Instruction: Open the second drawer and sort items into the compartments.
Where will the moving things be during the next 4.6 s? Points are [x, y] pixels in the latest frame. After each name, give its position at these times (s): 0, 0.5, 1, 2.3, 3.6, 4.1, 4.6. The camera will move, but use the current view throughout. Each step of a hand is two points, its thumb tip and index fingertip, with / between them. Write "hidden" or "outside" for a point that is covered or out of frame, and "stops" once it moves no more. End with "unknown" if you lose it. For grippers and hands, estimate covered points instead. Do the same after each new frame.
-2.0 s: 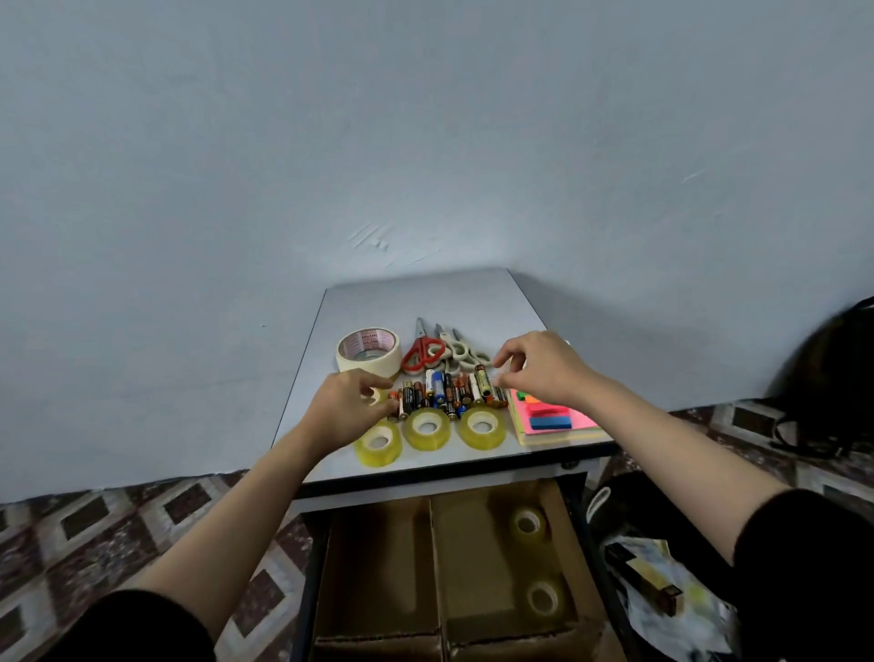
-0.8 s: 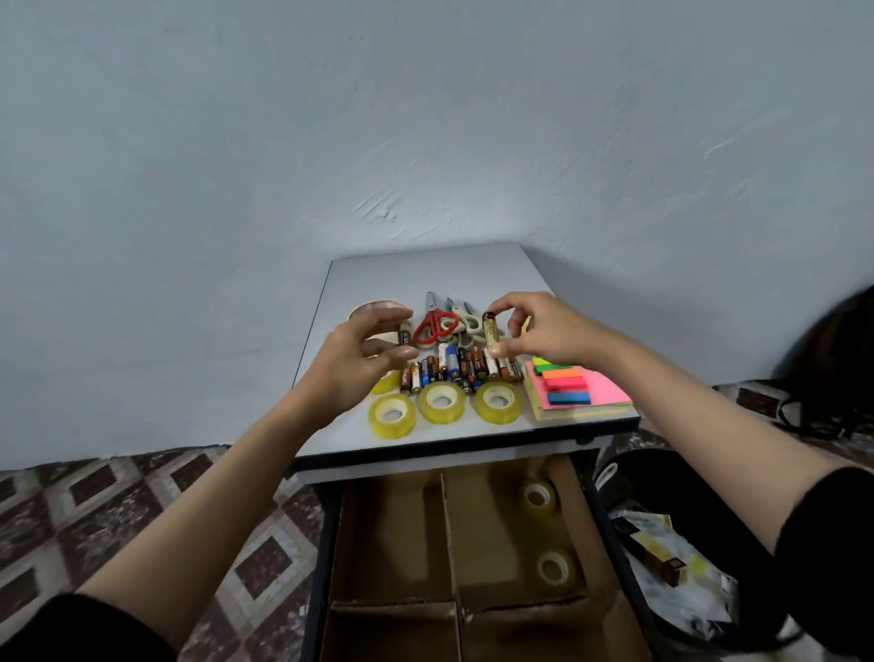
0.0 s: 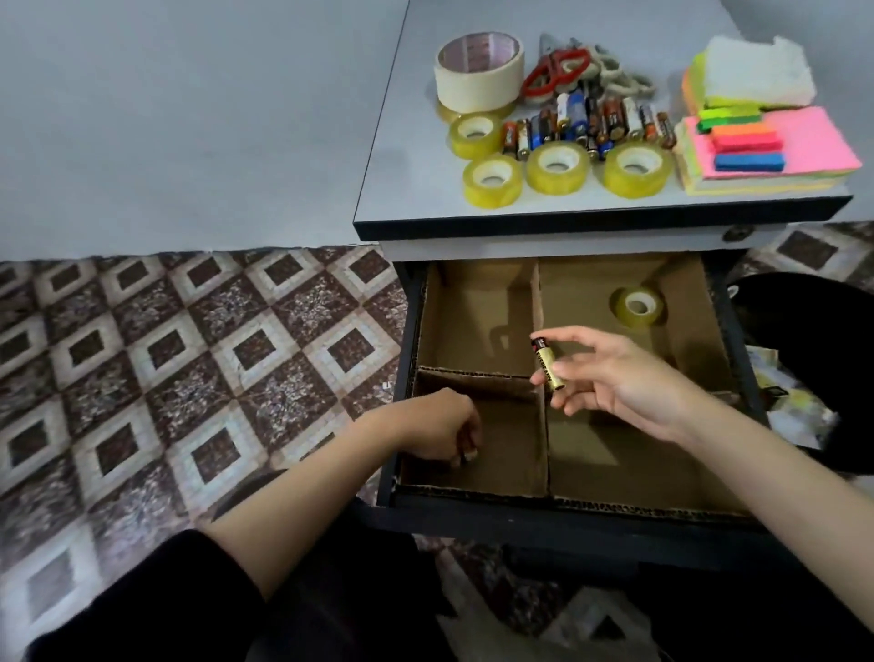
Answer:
black battery: [466, 456] [448, 475] [440, 484] stops
yellow and black battery: [548, 363] [559, 346] [540, 358] [443, 472] stops
gold and white battery: hidden hidden hidden hidden hidden [627, 112] [666, 75]
left hand: [454, 452]/[477, 448] [452, 447]/[464, 456] [460, 433]/[477, 427] [421, 315]/[421, 282] [539, 123]/[540, 91] [562, 132]/[576, 66] [561, 126]/[576, 63]
right hand: [546, 370]/[525, 338] [557, 356]/[537, 318] [542, 370]/[523, 351] [453, 430]/[445, 441] [636, 131]/[612, 83] [639, 123]/[605, 68] [650, 94]/[646, 18]

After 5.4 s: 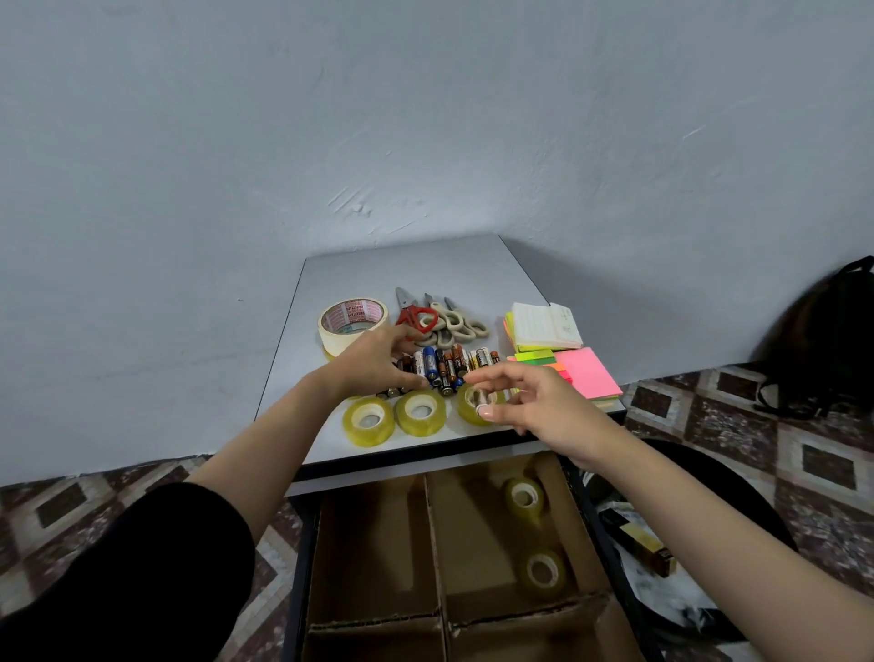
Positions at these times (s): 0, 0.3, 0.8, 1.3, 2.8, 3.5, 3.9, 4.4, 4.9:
white battery: [419, 363] [412, 351] [379, 600] outside outside stops
gold and white battery: [481, 396] [455, 504] [449, 577] [447, 561] [443, 584] outside outside outside outside
left hand: [430, 382]/[426, 336] [424, 370]/[414, 327] [377, 601]/[398, 581] outside outside [317, 578]/[314, 543] [317, 563]/[312, 531] [308, 568]/[311, 542] [316, 525]/[321, 509]
right hand: [475, 408]/[461, 377] [464, 517]/[433, 493] [445, 584]/[432, 570] [449, 571]/[438, 551] [448, 597]/[433, 575] outside outside outside [444, 548]/[440, 558]

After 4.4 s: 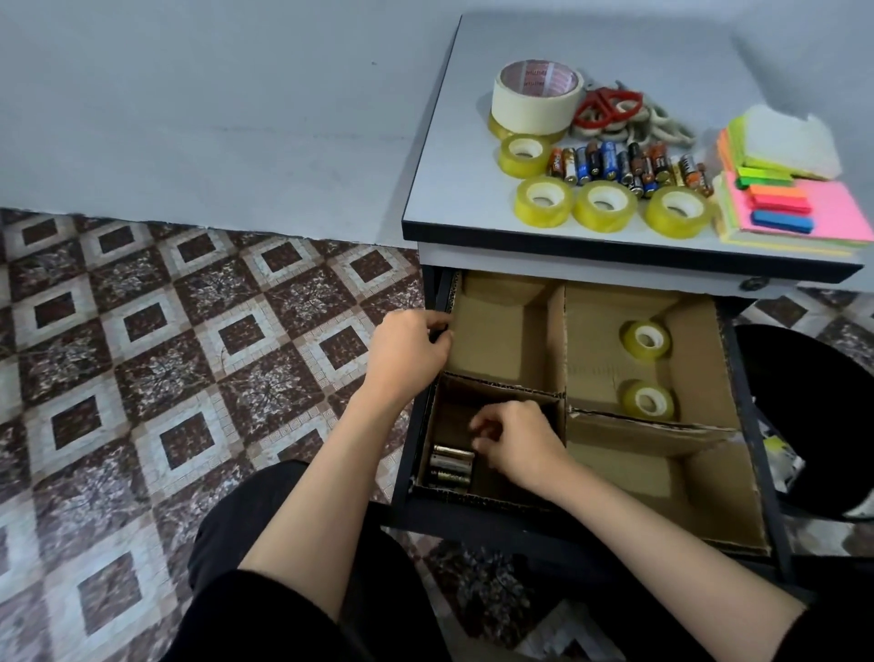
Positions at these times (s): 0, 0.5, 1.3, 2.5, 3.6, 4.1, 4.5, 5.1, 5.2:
orange and brown battery: [556, 162] [556, 162] [556, 162] [556, 162] [564, 141] [564, 138] [583, 120] [494, 422] [487, 434]
white printed battery: [690, 171] [690, 171] hidden hidden hidden [700, 151] [739, 111] [592, 380] [591, 379]
left hand: [447, 325]/[448, 308] [472, 286]/[475, 275] [565, 156]/[572, 125] [559, 182]/[574, 139] [571, 165]/[581, 119] [568, 165]/[580, 118] [584, 152]/[581, 119] [489, 439]/[507, 406] [490, 438]/[501, 420]
right hand: [479, 438]/[467, 430] [622, 331]/[629, 333] [717, 149]/[710, 128] [704, 168]/[670, 136] [708, 169]/[682, 158] [704, 172]/[673, 119] [709, 135]/[695, 111] [583, 383]/[569, 366] [582, 384]/[566, 361]

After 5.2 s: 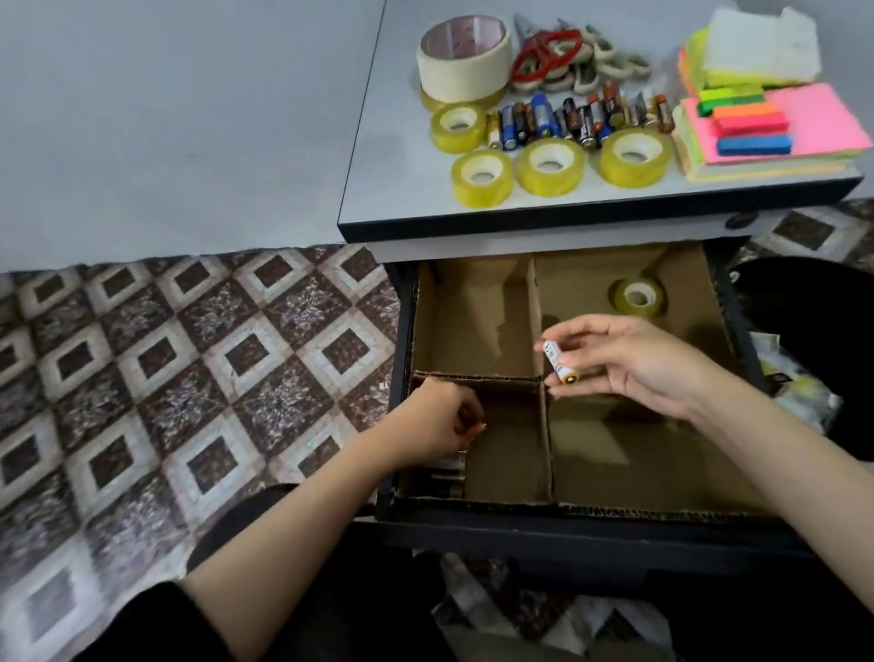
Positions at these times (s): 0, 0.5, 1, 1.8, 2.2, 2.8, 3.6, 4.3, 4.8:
orange and brown battery: [472, 430] [463, 439] [457, 439] [448, 439] stops
white printed battery: [559, 362] [558, 353] [558, 352] [449, 421] [442, 424] [446, 414] stops
gold and silver battery: [493, 131] [493, 131] [493, 131] [493, 131] [493, 131] [493, 131] [493, 131] [494, 122] [498, 62]
blue battery: [542, 115] [542, 115] [542, 115] [542, 115] [542, 115] [542, 115] [542, 115] [544, 99] [565, 51]
left hand: [474, 434]/[486, 413] [457, 416]/[462, 417] [468, 431]/[488, 431] [416, 308]/[425, 298] [413, 309]/[424, 304] [436, 267]/[441, 265] [494, 132]/[502, 80] [501, 144]/[506, 71] [507, 80]/outside
right hand: [554, 367]/[536, 345] [561, 362]/[539, 340] [564, 361]/[543, 339] [471, 422]/[454, 419] [476, 432]/[459, 430] [533, 298]/[531, 300] [559, 105]/[524, 56] [551, 116]/[523, 54] [555, 80]/[537, 40]

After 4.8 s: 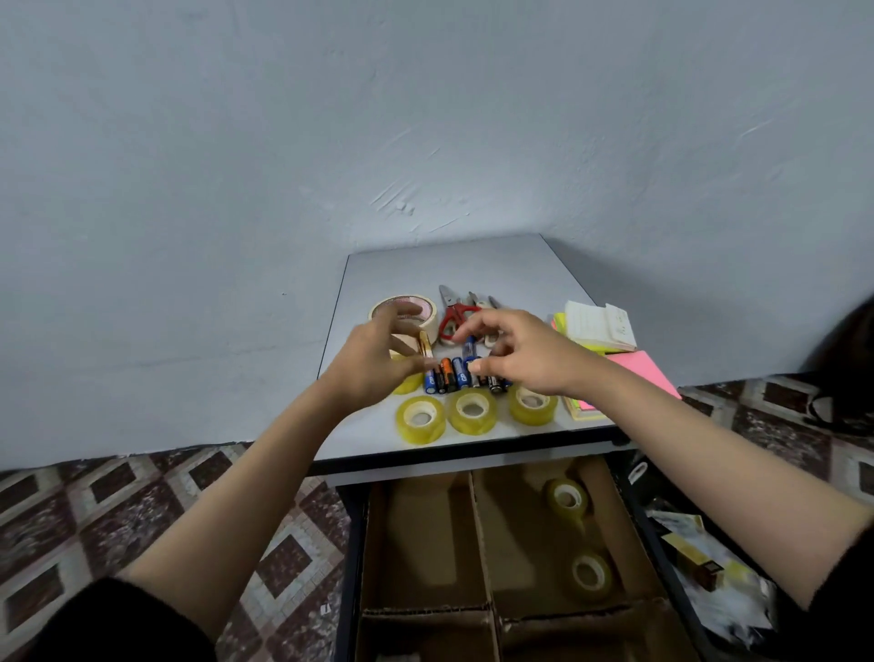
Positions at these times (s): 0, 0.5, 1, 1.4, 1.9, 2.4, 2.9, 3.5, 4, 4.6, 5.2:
gold and silver battery: [426, 347] [401, 646] outside outside outside stops
blue battery: [470, 349] [492, 587] [497, 578] [495, 581] [498, 584] [501, 591] [466, 660] outside outside stops
left hand: [434, 359]/[422, 308] [400, 652]/[402, 646] [409, 654]/[420, 642] [395, 655]/[397, 661] [398, 645]/[400, 651] [378, 546]/[388, 550] [399, 531]/[402, 534] [399, 532]/[402, 537] [395, 537]/[399, 539] [395, 517]/[399, 522] [423, 368]/[428, 355]
right hand: [466, 366]/[451, 341] [491, 590]/[473, 574] [494, 584]/[484, 572] [492, 588]/[484, 579] [496, 591]/[485, 582] [494, 608]/[483, 580] outside/[442, 651] outside outside [549, 522]/[548, 532] [551, 377]/[540, 362]

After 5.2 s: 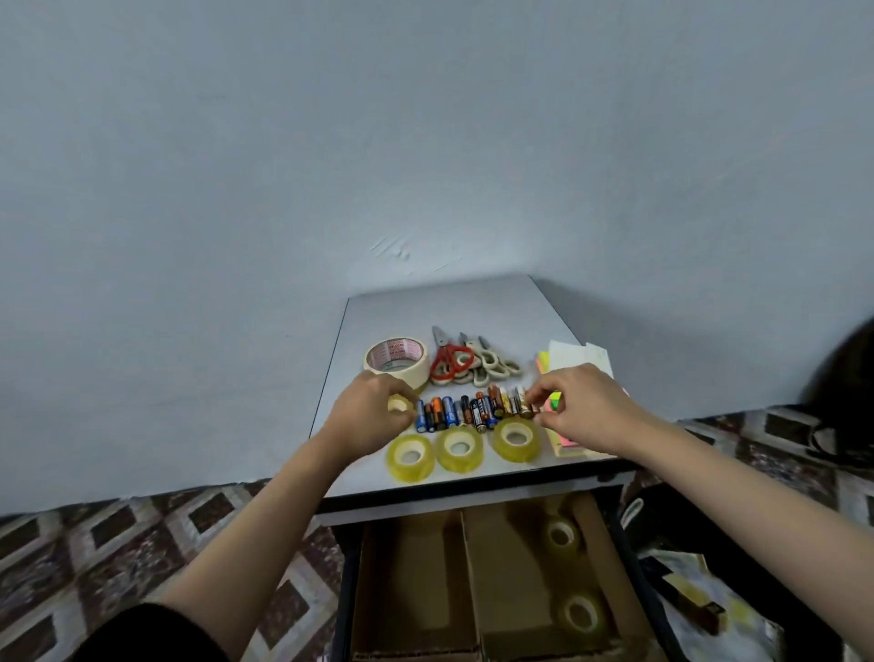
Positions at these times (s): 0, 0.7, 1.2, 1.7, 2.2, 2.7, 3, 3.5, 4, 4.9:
orange and black battery: [438, 412] [438, 412] [438, 396] [409, 457] outside outside outside outside hidden hidden
white battery with orange end: [483, 407] [484, 401] [485, 398] [472, 442] [484, 605] [489, 577] [484, 583] hidden hidden hidden
left hand: [413, 406]/[417, 394] [447, 424]/[450, 385] [444, 413]/[444, 372] [421, 483]/[422, 441] outside outside outside [354, 559]/[374, 555] [351, 555]/[377, 563] [373, 562]/[390, 572]
right hand: [531, 413]/[521, 399] [482, 410]/[456, 371] [478, 408]/[457, 368] [479, 445]/[464, 432] [479, 615]/[465, 596] [483, 586]/[475, 580] [485, 605]/[474, 590] outside outside/[396, 661] outside

